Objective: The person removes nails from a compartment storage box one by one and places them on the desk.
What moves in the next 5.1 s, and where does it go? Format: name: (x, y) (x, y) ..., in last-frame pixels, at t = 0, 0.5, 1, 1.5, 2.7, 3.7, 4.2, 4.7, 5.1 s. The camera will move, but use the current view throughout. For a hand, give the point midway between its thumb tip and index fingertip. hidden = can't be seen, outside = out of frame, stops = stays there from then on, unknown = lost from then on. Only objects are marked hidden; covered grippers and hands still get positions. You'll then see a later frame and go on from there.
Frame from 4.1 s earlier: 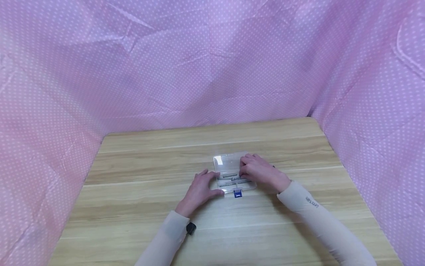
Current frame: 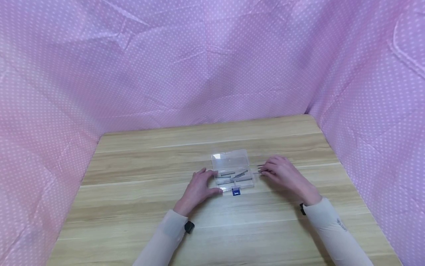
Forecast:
steel nail: (258, 173) (262, 174) (265, 176) (266, 177) (266, 178) (263, 178) hidden hidden hidden
right hand: (262, 175) (267, 176) (270, 178) (270, 179) (269, 179) (258, 174) (246, 176) (241, 177) (239, 178)

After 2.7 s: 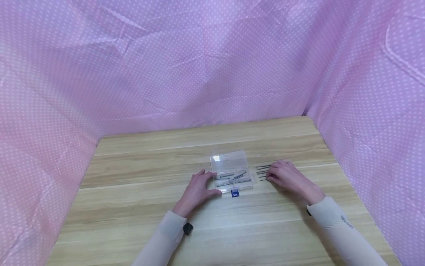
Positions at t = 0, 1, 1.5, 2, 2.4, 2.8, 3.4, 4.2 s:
right hand: (268, 180) (257, 175) (245, 177) (240, 179) stops

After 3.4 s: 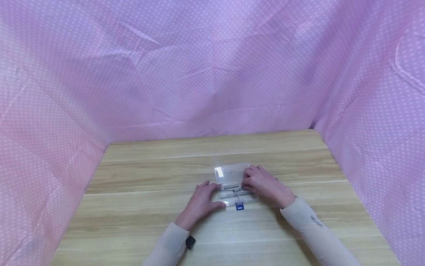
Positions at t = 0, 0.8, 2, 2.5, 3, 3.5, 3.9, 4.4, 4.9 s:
steel nail: (240, 189) (241, 189) (245, 188) (247, 186) (250, 185) (254, 182) (258, 181) (263, 178) (267, 175)
right hand: (243, 192) (243, 192) (249, 189) (251, 188) (254, 187) (258, 185) (261, 183) (266, 181) (271, 177)

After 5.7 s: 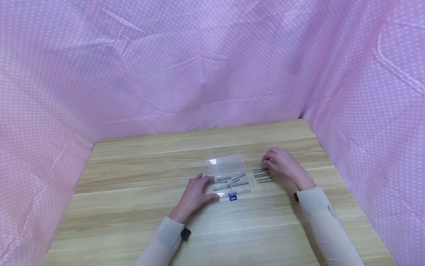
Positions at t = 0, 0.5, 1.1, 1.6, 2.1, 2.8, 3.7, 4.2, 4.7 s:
right hand: (264, 163) (262, 163) (260, 165) (261, 166) (261, 165) (253, 168) (233, 179) (226, 182) (221, 182)

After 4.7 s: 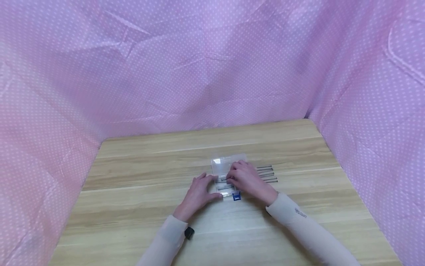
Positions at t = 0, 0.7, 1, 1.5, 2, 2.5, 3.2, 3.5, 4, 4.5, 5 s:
steel nail: (225, 180) (225, 180) (226, 181) (226, 180) (226, 180) (228, 181) (229, 182) (230, 181) (231, 180) (232, 178) (236, 176)
right hand: (226, 183) (225, 184) (226, 184) (225, 183) (226, 184) (228, 184) (229, 185) (229, 184) (231, 181) (232, 180) (236, 178)

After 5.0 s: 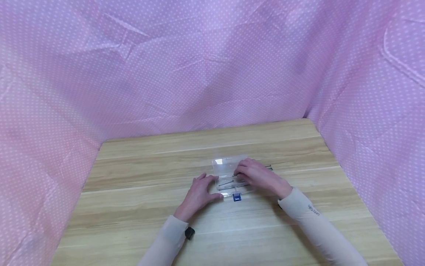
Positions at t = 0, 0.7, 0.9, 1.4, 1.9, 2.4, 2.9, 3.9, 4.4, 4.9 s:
steel nail: (236, 176) (243, 173) (246, 171) (251, 167) (255, 165) (257, 163) stops
right hand: (236, 178) (244, 175) (246, 172) (251, 169) (254, 166) (256, 165) stops

